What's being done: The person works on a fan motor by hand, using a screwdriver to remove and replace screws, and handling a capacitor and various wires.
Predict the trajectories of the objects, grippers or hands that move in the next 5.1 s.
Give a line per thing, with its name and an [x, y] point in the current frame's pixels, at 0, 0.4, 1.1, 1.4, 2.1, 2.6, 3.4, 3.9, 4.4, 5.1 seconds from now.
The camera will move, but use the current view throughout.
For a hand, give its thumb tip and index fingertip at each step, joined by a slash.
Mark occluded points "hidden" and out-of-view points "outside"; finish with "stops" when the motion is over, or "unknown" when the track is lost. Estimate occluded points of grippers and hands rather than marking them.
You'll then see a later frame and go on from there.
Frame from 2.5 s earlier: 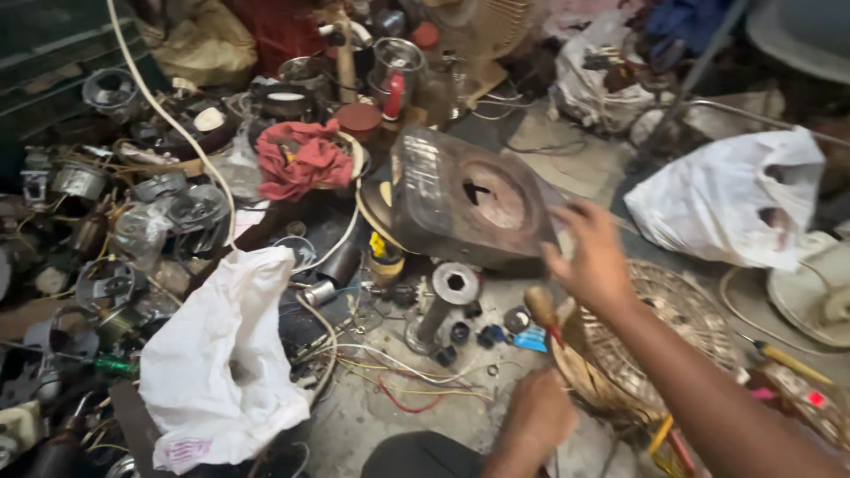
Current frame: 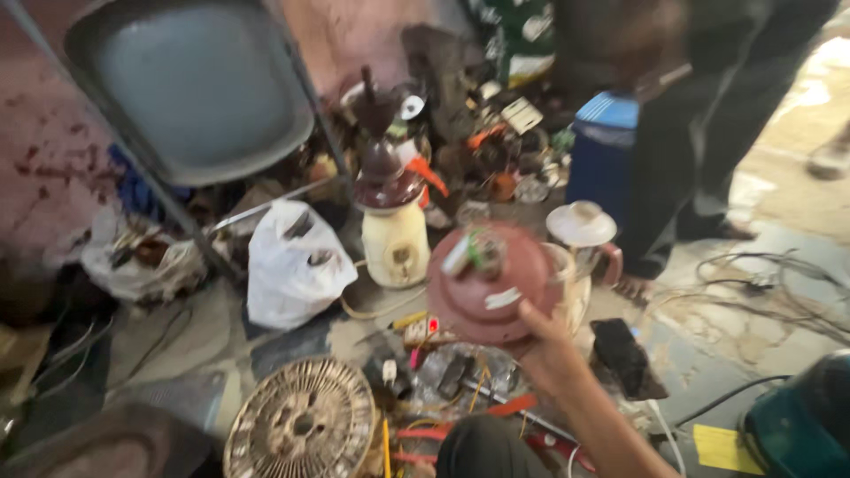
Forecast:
reddish-brown fan motor with capacitor: [493, 281] [345, 402] [292, 422] [307, 410] [312, 412] [318, 414] [318, 422] [324, 430] [324, 430] [317, 425]
small yellow screwdriver: [386, 449] [386, 449] [386, 449] [386, 449] [386, 449] [386, 449] [386, 449] [386, 449] [386, 449] [384, 467]
left hand: [339, 439]/[344, 443] [313, 474]/[342, 462] outside/[301, 474] [314, 471]/[322, 475] [322, 444]/[273, 440] [300, 463]/[255, 462] [279, 472]/[269, 472] outside outside [323, 415]/[285, 379]
right hand: [528, 302]/[521, 276] [395, 401]/[375, 397] [361, 425]/[353, 387] [373, 411]/[366, 371] [378, 394]/[371, 379] [380, 389]/[374, 384] [373, 394]/[373, 390] [408, 423]/[404, 418] outside outside

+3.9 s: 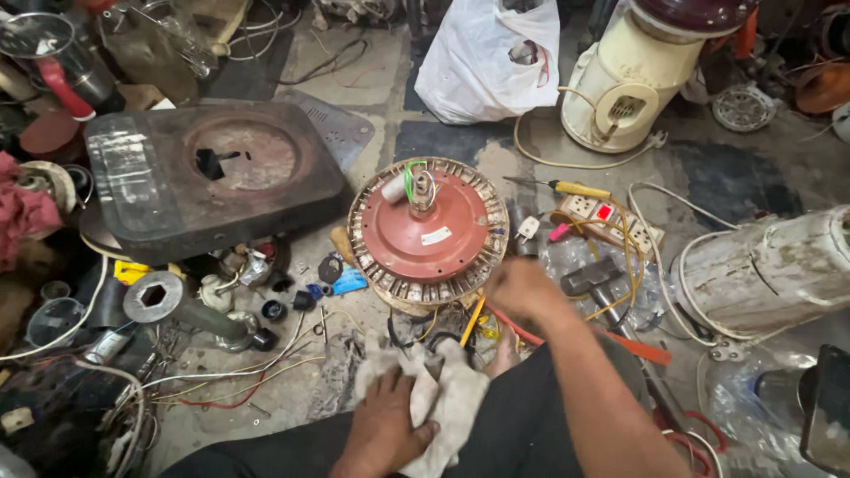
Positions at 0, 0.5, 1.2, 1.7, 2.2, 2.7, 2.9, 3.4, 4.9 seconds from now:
small yellow screwdriver: [473, 321] [473, 321] [463, 302] [436, 308] [517, 186] [480, 219] [479, 218] [474, 220] [460, 197]
dirty grey rag: [425, 394] [409, 370] stops
left hand: [432, 424]/[408, 368] [407, 332]/[389, 299] [430, 219]/[413, 160] [427, 217]/[400, 170] [438, 211]/[421, 159] [436, 209]/[425, 169] [437, 211]/[429, 170] [433, 211]/[426, 172] [435, 215]/[422, 172]
right hand: [499, 277]/[496, 270] [483, 342]/[485, 333] [477, 343]/[479, 329] [450, 329]/[446, 308] [519, 219]/[517, 197] [466, 238]/[464, 214] [460, 238]/[460, 214] [459, 240]/[456, 219] [461, 225]/[462, 219]

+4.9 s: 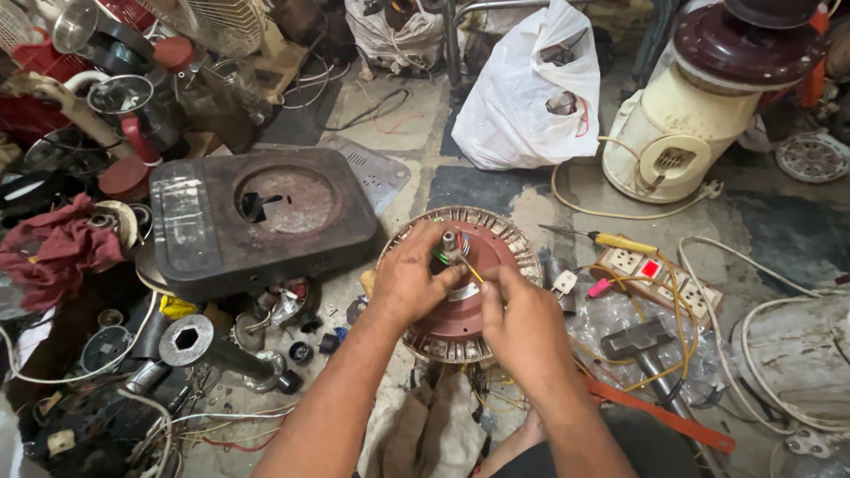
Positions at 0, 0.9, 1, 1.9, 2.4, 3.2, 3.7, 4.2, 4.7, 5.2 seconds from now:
small yellow screwdriver: [478, 278] [486, 285] [477, 275] [489, 283] [491, 227] [497, 223] [484, 307] [476, 296] [485, 316] [471, 289]
left hand: [461, 272]/[449, 228] [460, 269]/[446, 226] [461, 269]/[446, 225] [461, 270]/[450, 225] [461, 272]/[438, 196] [465, 273]/[450, 218] [464, 273]/[452, 227] stops
right hand: [488, 286]/[490, 278] [481, 289]/[486, 277] [481, 284]/[491, 272] [488, 285]/[492, 278] [463, 235]/[465, 236] [484, 230]/[493, 227] [479, 311]/[478, 284] [478, 307]/[477, 283] [489, 303]/[468, 287] [474, 287]/[466, 267]

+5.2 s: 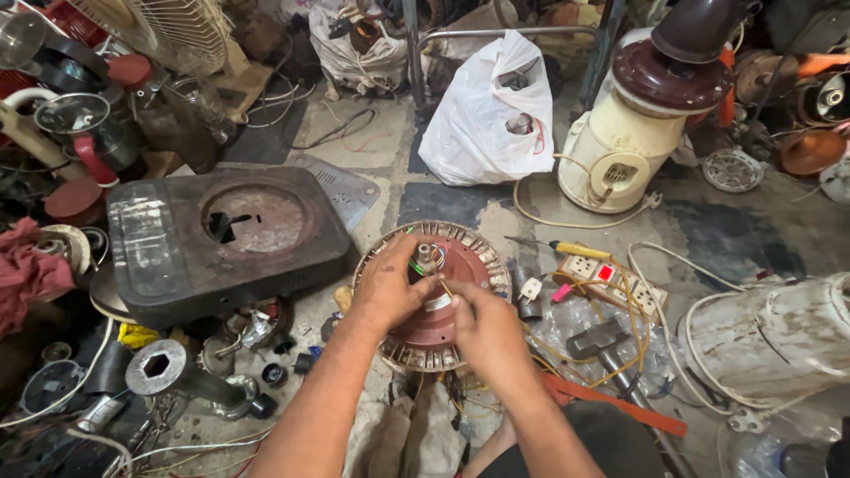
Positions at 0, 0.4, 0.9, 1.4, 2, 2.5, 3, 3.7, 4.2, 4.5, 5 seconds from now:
right hand: [454, 294]/[446, 276] [473, 293]/[474, 285] [463, 309]/[465, 292] [469, 301]/[471, 290] [461, 306]/[462, 289] [455, 301]/[459, 287] [462, 307]/[462, 294] [458, 305]/[461, 293] [464, 308]/[466, 292] [460, 304]/[458, 292] [461, 304]/[464, 289]

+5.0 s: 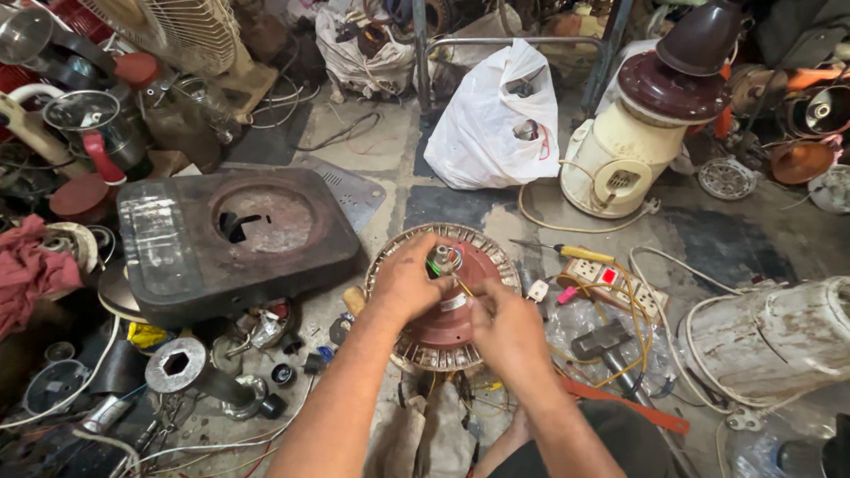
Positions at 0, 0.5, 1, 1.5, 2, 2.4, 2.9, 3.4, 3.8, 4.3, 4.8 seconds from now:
small yellow screwdriver: [469, 293] [474, 309] [463, 291] [482, 318] [475, 310] [474, 311] [476, 303] [483, 326] [475, 305] [467, 298] [475, 303]
right hand: [473, 303]/[476, 290] [468, 316]/[472, 298] [472, 317]/[470, 295] [477, 318]/[478, 309] [473, 316]/[475, 303] [472, 313]/[473, 304] [473, 307]/[477, 293] [477, 306]/[472, 302] [474, 303]/[478, 292] stops

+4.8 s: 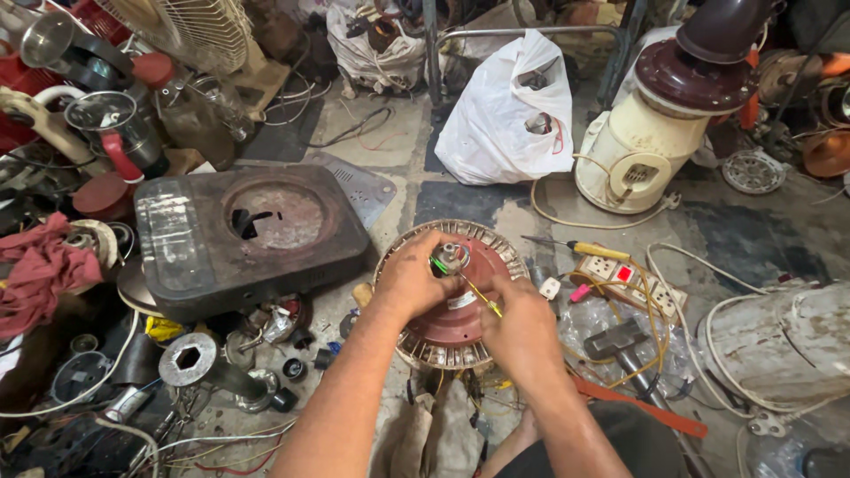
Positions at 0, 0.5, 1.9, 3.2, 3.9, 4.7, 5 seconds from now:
left hand: [461, 282]/[456, 241] [463, 277]/[463, 239] [454, 234]/[464, 226] [468, 237]/[460, 253] [461, 235]/[458, 253] stops
right hand: [484, 309]/[488, 286] [479, 267]/[475, 273] [470, 255]/[469, 263] [472, 328]/[474, 303] [476, 316]/[482, 289] [479, 301]/[474, 284] [482, 303]/[486, 294]

